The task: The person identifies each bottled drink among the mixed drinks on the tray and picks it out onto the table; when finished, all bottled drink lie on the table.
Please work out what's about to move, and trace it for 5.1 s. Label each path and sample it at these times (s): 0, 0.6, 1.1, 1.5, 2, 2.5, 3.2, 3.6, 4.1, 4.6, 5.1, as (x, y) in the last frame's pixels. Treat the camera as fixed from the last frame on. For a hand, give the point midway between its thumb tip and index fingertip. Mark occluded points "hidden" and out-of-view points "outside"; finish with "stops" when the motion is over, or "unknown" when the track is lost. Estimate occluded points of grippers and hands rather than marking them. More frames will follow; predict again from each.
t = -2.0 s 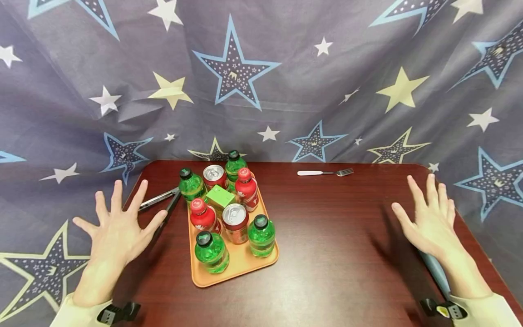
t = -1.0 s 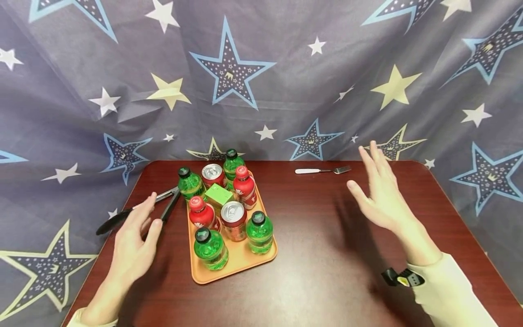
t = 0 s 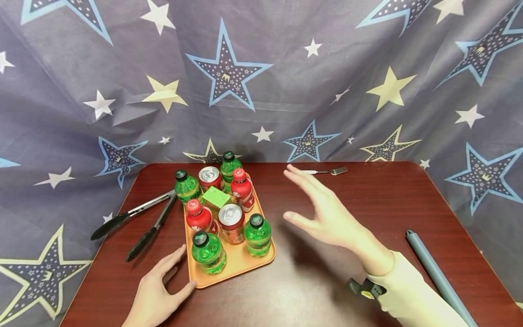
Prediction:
green bottle with black cap: (257, 236) (257, 236) (257, 236) (257, 235) (259, 231) (277, 210) (321, 191) (349, 184) (369, 177) (385, 173) (396, 171)
left hand: (188, 261) (197, 268) stops
right hand: (279, 193) (253, 216) (246, 224) (247, 225) (249, 219) (269, 197) (319, 176) (349, 169) (372, 160) (389, 155) (401, 154)

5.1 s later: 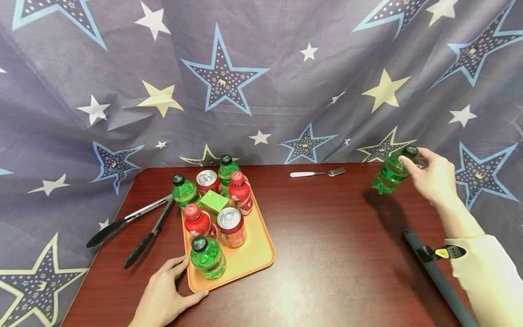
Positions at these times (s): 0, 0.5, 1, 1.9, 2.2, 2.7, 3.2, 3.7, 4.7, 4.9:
green bottle with black cap: (394, 172) (403, 174) (409, 174) (408, 177) (406, 177) (403, 177) (401, 180) (411, 182) stops
right hand: (398, 155) (408, 157) (414, 158) (415, 162) (414, 162) (413, 163) (413, 163) (411, 149) (366, 124) (352, 126)

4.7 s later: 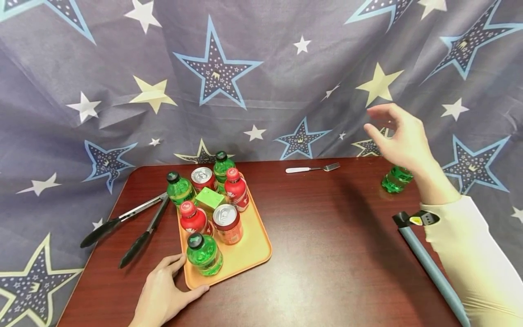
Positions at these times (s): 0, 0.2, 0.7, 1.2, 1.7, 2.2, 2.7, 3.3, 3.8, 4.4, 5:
red bottle with red cap: (237, 190) (237, 190) (237, 190) (237, 190) (237, 190) (237, 190) (237, 190) (237, 190) (236, 189) (236, 189) (248, 176)
right hand: (360, 118) (347, 120) (313, 123) (286, 127) (268, 137) (250, 149) (237, 166) (226, 181) (226, 185) (226, 185) (236, 174)

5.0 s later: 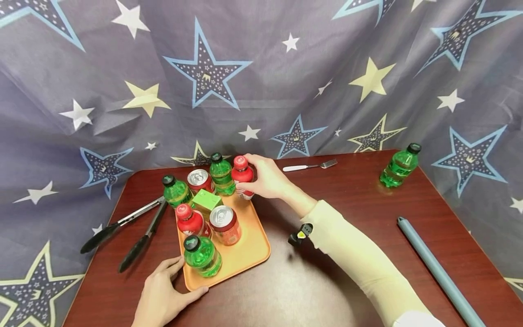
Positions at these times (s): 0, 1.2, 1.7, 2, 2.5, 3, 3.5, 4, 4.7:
red bottle with red cap: (244, 176) (268, 167) (276, 166) (281, 165) (291, 162) (304, 161) (316, 160) (327, 161) (341, 161)
right hand: (231, 175) (257, 163) (266, 161) (271, 161) (281, 159) (294, 157) (306, 155) (317, 156) (332, 155)

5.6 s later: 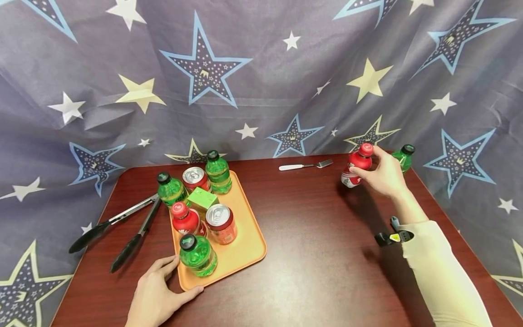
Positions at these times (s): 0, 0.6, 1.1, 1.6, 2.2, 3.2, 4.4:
red bottle with red cap: (358, 165) (367, 169) (375, 172) (381, 180) (393, 185) (401, 188) (406, 186)
right hand: (349, 160) (359, 163) (367, 167) (374, 173) (388, 181) (396, 183) (400, 180)

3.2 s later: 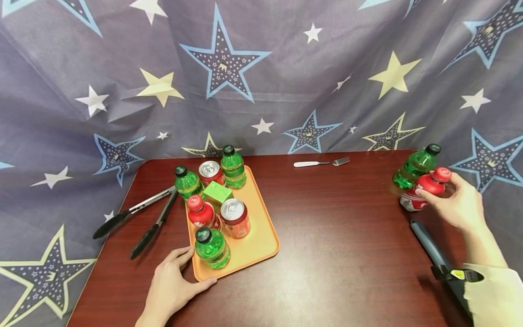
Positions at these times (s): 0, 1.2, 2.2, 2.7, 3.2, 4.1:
right hand: (418, 184) (423, 182) (423, 180) (423, 178) (461, 147) (354, 132)

